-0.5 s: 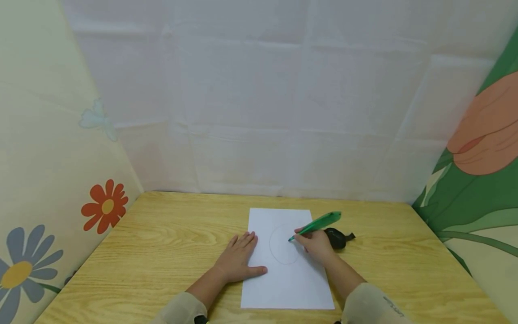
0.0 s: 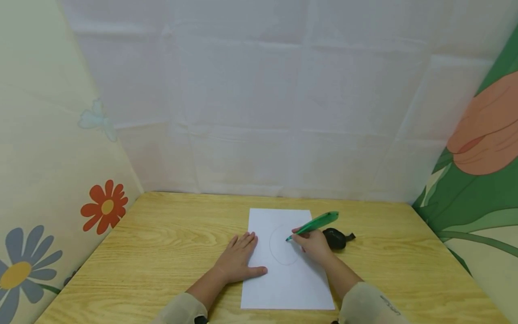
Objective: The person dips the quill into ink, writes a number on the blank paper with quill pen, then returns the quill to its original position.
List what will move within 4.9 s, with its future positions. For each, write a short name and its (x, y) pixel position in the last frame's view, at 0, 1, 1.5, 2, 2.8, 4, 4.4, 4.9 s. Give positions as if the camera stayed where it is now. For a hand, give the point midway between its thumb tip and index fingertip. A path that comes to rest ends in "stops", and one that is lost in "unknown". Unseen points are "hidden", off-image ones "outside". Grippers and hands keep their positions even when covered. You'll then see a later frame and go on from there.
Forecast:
green feather quill pen: (314, 225) (310, 224) (307, 224) (305, 225) (302, 226) (300, 228) (300, 227) (318, 225)
right hand: (284, 235) (280, 234) (277, 235) (275, 235) (271, 237) (269, 239) (269, 239) (282, 230)

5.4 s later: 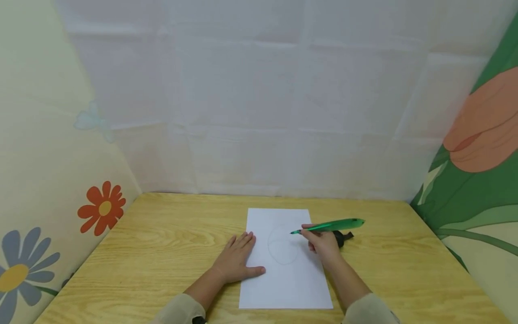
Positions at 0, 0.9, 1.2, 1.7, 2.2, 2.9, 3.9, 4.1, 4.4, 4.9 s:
green feather quill pen: (328, 226) (354, 231) (364, 232) (381, 235) (381, 243) (366, 250) (364, 252) (362, 257) (360, 259) (360, 261)
right hand: (293, 229) (316, 228) (325, 227) (342, 227) (344, 225) (344, 225) (346, 226) (345, 228) (344, 231) (344, 236)

